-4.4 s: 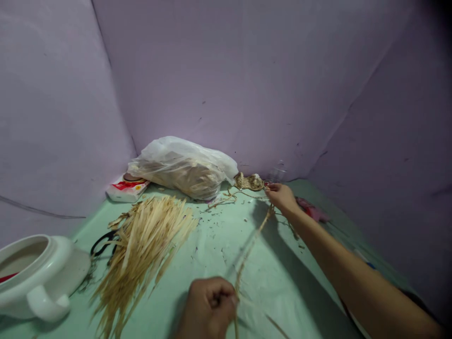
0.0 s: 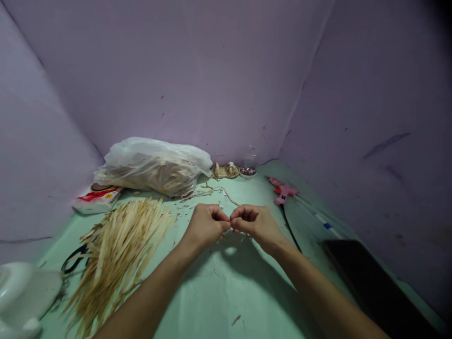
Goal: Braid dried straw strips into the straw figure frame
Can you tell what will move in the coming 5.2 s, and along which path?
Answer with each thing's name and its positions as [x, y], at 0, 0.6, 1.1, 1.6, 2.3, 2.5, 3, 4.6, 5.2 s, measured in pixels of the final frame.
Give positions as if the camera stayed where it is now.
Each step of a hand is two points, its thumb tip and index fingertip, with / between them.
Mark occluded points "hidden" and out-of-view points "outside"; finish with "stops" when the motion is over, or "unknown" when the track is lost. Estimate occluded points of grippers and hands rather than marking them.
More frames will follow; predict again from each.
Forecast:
braided straw cord with loose ends: [230, 224] [232, 216] [230, 216] [226, 230] [229, 212] [229, 218] [228, 225] [240, 230] [227, 233]
left hand: [230, 225]/[228, 224] [232, 222]/[229, 229] [225, 220]/[234, 213] [222, 228]/[226, 230] [221, 221]/[232, 208] [228, 220]/[232, 212] [229, 216]/[223, 219] [212, 212]/[212, 211] [220, 222]/[220, 225]
right hand: [231, 224]/[231, 222] [235, 218]/[243, 211] [231, 220]/[241, 215] [230, 225]/[233, 230] [233, 213]/[238, 218] [233, 219]/[238, 224] [235, 230]/[240, 234] [286, 217]/[277, 214] [233, 232]/[230, 229]

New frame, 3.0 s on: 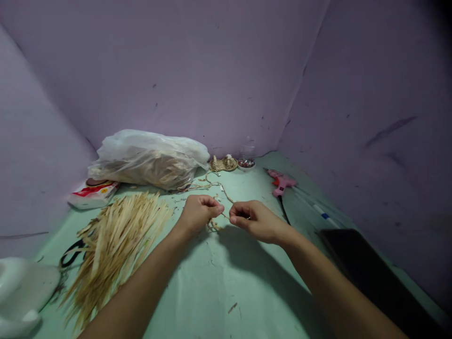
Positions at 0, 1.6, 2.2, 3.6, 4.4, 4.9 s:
braided straw cord with loose ends: [225, 217] [238, 221] [225, 225] [223, 222] [245, 244] [219, 222]
left hand: [226, 208]/[219, 211] [208, 204]/[209, 203] [217, 215]/[218, 217] [219, 215]/[222, 220] [239, 252]/[246, 255] [219, 217]/[221, 220]
right hand: [231, 221]/[236, 225] [284, 208]/[274, 205] [230, 224]/[227, 221] [226, 219]/[227, 218] [226, 219]/[225, 218] [225, 220]/[224, 208]

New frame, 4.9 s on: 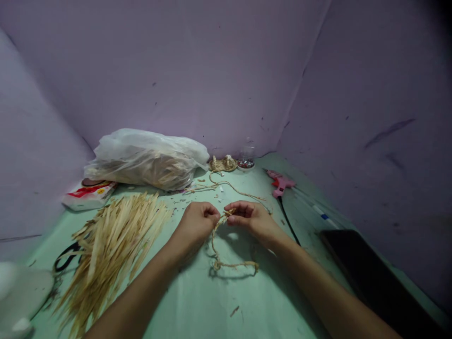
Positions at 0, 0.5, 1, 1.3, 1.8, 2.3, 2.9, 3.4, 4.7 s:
braided straw cord with loose ends: [220, 223] [224, 227] [223, 230] [227, 217] [230, 225] [226, 222] [220, 257] [257, 208] [216, 186]
left hand: [221, 218]/[222, 221] [225, 220]/[222, 226] [220, 224]/[219, 229] [222, 218]/[221, 218] [221, 227]/[221, 232] [215, 230]/[217, 233] [217, 213]/[215, 220] [218, 224]/[215, 228] [210, 196]/[211, 198]
right hand: [227, 221]/[225, 209] [225, 217]/[222, 210] [226, 228]/[226, 223] [229, 219]/[226, 211] [228, 228]/[228, 227] [232, 208]/[231, 221] [227, 249]/[223, 238] [257, 201]/[257, 196] [226, 182]/[225, 184]

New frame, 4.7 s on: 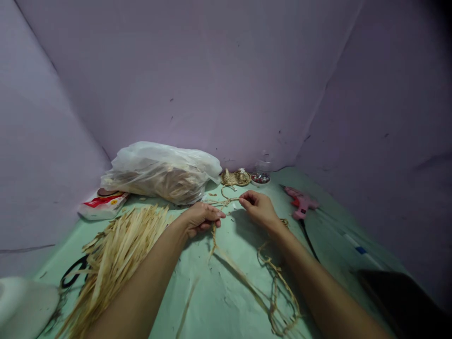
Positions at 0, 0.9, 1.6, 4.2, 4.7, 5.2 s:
braided straw cord with loose ends: [230, 203] [232, 215] [227, 223] [234, 214] [232, 214] [231, 216]
left hand: [224, 216]/[224, 218] [229, 215]/[231, 218] [226, 214]/[231, 207] [231, 209]/[229, 214] unknown
right hand: [241, 200]/[239, 201] [235, 203]/[235, 207] [232, 222]/[234, 221] [236, 205]/[233, 211] [237, 205]/[234, 207] [241, 211]/[238, 214]

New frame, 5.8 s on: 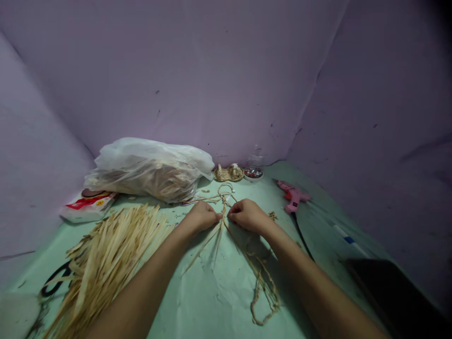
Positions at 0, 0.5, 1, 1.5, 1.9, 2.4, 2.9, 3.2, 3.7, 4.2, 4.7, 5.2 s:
left hand: [221, 218]/[215, 224] [219, 226]/[220, 226] [224, 225]/[225, 225] [221, 223]/[224, 221] [224, 222]/[222, 221] [223, 222]/[224, 221] [227, 223]/[223, 223] [221, 223]/[224, 223] [222, 224]/[221, 228] [225, 225]/[221, 231] [227, 224]/[226, 225] [224, 222]/[221, 222]
right hand: [232, 218]/[230, 220] [230, 225]/[229, 226] [225, 219]/[230, 224] [231, 225]/[229, 225] [230, 221]/[226, 223] [231, 226]/[231, 226] [241, 204]/[238, 206] [223, 220]/[223, 224] [227, 224]/[232, 225] [229, 225]/[233, 227] [228, 226]/[228, 228] [232, 223]/[230, 221]

